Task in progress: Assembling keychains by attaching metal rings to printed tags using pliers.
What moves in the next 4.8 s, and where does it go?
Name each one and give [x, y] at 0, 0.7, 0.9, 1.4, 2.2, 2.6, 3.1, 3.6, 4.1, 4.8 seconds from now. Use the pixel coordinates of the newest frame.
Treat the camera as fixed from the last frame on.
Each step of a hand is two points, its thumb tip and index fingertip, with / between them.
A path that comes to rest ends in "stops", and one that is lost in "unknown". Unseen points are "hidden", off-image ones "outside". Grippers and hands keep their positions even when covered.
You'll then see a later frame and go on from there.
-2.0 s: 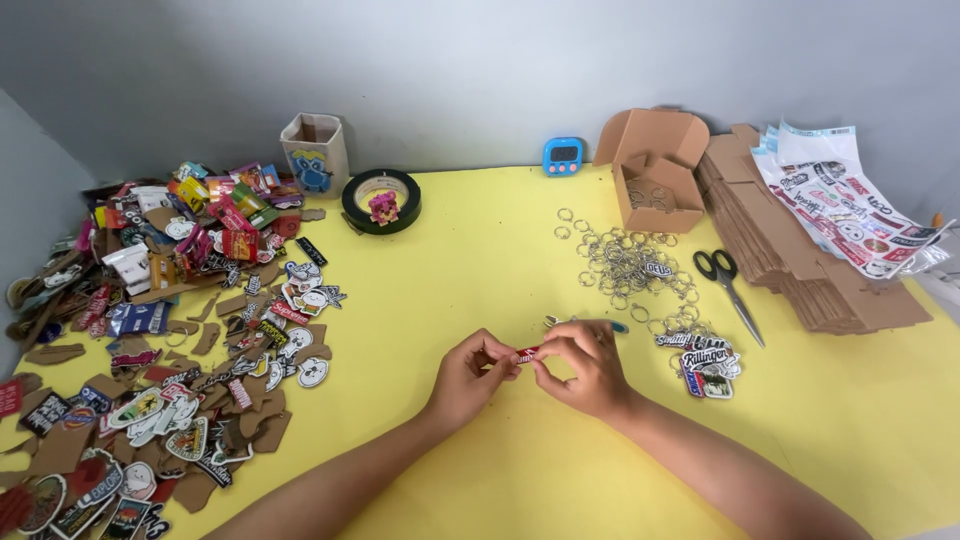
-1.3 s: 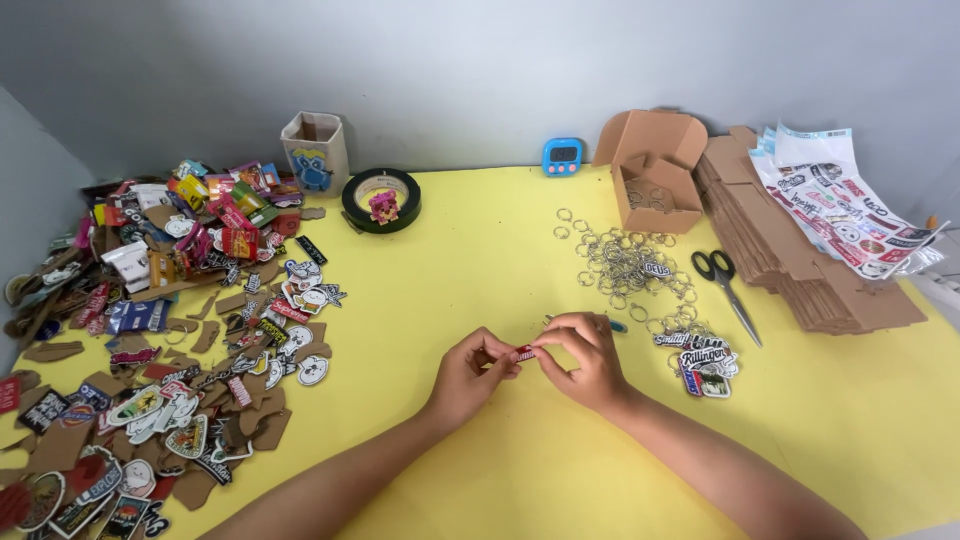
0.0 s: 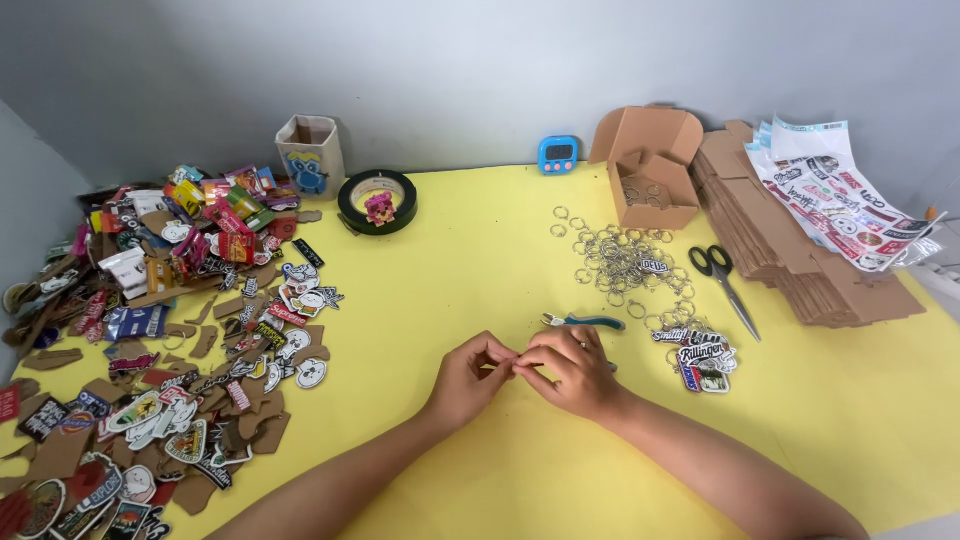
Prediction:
red Puma tag: [518, 361] [514, 358] [514, 358] [525, 361] [505, 341] [513, 338] [518, 344] stops
left hand: [517, 363]/[514, 359] [515, 358]/[511, 356] [515, 359]/[511, 356] [517, 361]/[513, 358] [500, 342]/[502, 335] [499, 341]/[509, 333] [504, 349]/[501, 345] [505, 351]/[502, 347] [506, 351]/[503, 347] [509, 353]/[504, 357]
right hand: [519, 365]/[524, 364] [521, 360]/[519, 358] [523, 359]/[521, 356] [530, 353]/[529, 351] [514, 391]/[518, 388] [521, 376]/[526, 376] [536, 354]/[541, 360] [535, 353]/[541, 358] [534, 352]/[539, 357] [531, 348]/[536, 344]

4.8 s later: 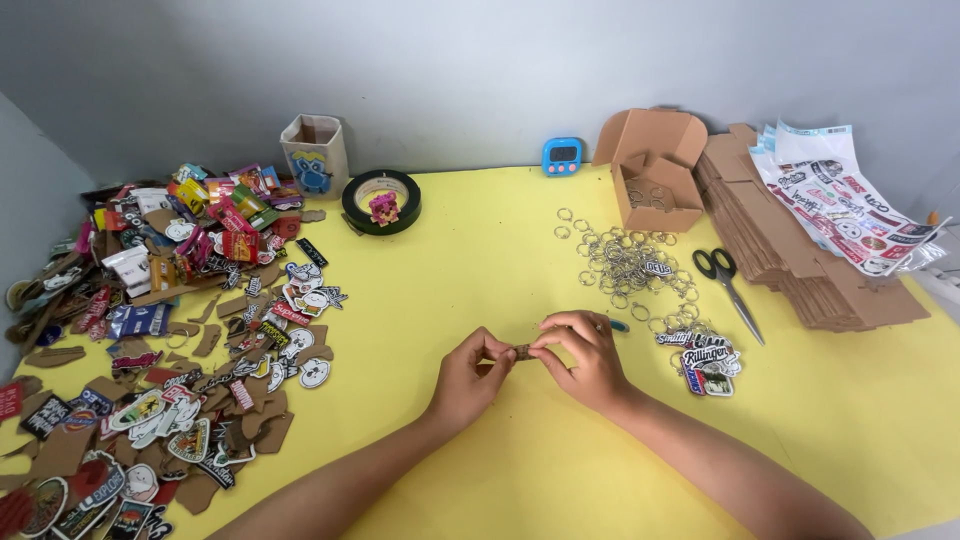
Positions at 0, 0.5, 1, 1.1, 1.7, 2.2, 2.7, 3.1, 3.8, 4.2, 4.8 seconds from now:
thin metal needle: hidden hidden hidden hidden [534, 349] [547, 348] [536, 368] [527, 384] hidden hidden hidden
left hand: [512, 355]/[507, 358] [516, 362]/[509, 363] [517, 366]/[513, 365] [517, 364]/[513, 366] [512, 356]/[507, 359] [506, 350]/[500, 354] [501, 346]/[505, 338] [504, 346]/[512, 339] [513, 356]/[509, 352] [515, 357]/[512, 354] [522, 370]/[515, 369]
right hand: [534, 349]/[540, 345] [525, 366]/[530, 362] [523, 359]/[526, 354] [533, 344]/[537, 341] [537, 349]/[541, 348] [558, 346]/[558, 348] [510, 400]/[518, 398] [524, 382]/[530, 382] [536, 357]/[538, 359] [536, 355]/[538, 357] [528, 359]/[533, 361]

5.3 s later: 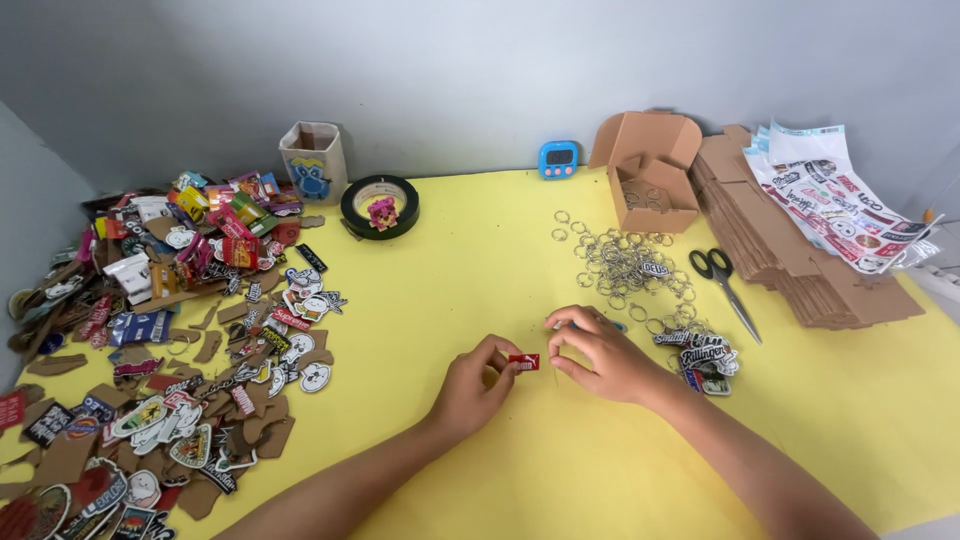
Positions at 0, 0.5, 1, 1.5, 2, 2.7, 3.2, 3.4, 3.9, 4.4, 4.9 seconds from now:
red Puma tag: [523, 361] [530, 379] stops
left hand: [514, 371]/[516, 361] [520, 390]/[520, 376] stops
right hand: [554, 359]/[560, 357] [605, 302]/[599, 293] [625, 297]/[628, 287] [631, 300]/[631, 291] [641, 283]/[638, 274] [640, 281]/[632, 267] [653, 290]/[646, 290] [664, 293]/[656, 289] [658, 297]/[653, 286] [652, 297]/[652, 296] [653, 294]/[650, 288]

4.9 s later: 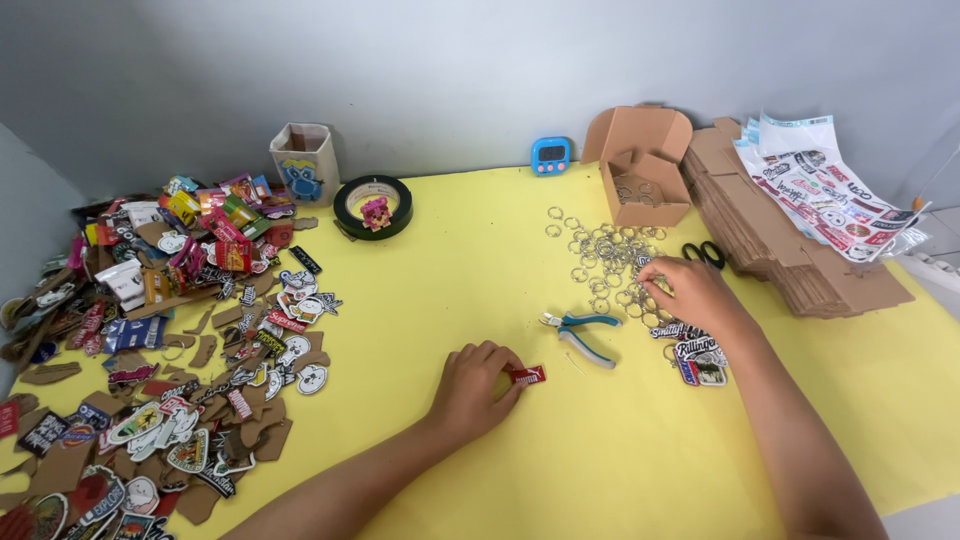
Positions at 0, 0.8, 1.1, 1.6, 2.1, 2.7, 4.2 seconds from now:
teal-handled pliers: [571, 328] [571, 328] [571, 328] [571, 328] [571, 328] [571, 328] [552, 347]
metal key ring with chain: hidden hidden [643, 288] [618, 303] [548, 357] [534, 368] [514, 353]
left hand: [519, 388]/[517, 373] [518, 386]/[516, 372] [518, 387]/[516, 372] [519, 387]/[517, 371] [532, 388]/[539, 374] [532, 384]/[537, 386] [507, 353]/[515, 341]
right hand: [648, 287]/[645, 281] [644, 297]/[643, 292] [648, 290]/[646, 285] [626, 303]/[617, 297] [554, 347]/[551, 343] [541, 361]/[529, 345] [557, 367]/[557, 344]

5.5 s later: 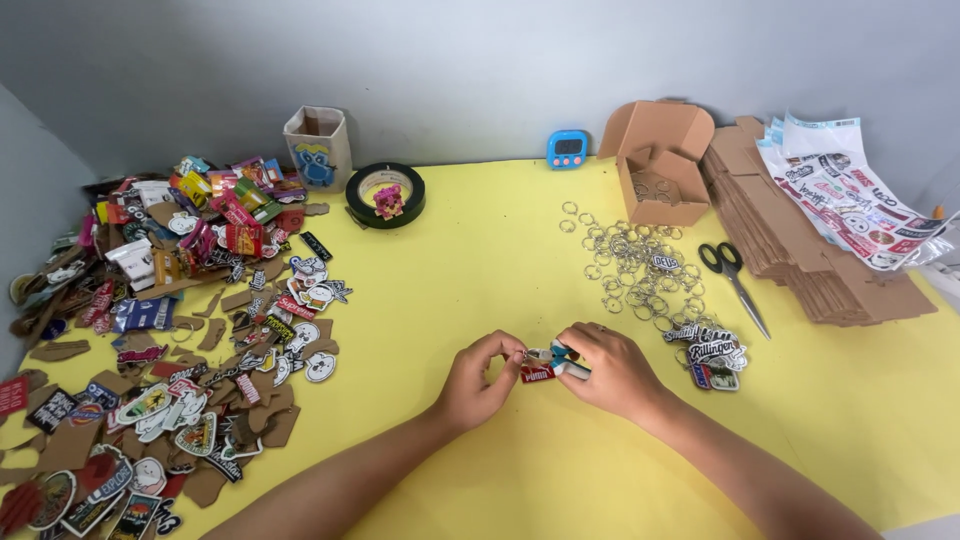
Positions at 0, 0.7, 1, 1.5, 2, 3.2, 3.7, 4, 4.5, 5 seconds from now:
teal-handled pliers: [562, 359] [562, 360] [559, 361] [561, 362] [560, 364] [559, 368] [578, 320] stops
left hand: [520, 354]/[528, 357] [519, 355]/[524, 375] [519, 359]/[514, 377] [519, 358]/[526, 373] [519, 368]/[513, 380] [519, 374]/[515, 391] [525, 356]/[535, 368] [533, 361]/[540, 371] [534, 363]/[530, 359] [536, 362]/[524, 348]
right hand: [563, 365]/[564, 355] [562, 364]/[563, 356] [562, 367]/[560, 358] [562, 364]/[563, 356] [561, 366]/[561, 356] [568, 355]/[560, 354] [561, 339]/[573, 301] [553, 369]/[545, 351] [539, 366]/[534, 360] [544, 358]/[536, 354]

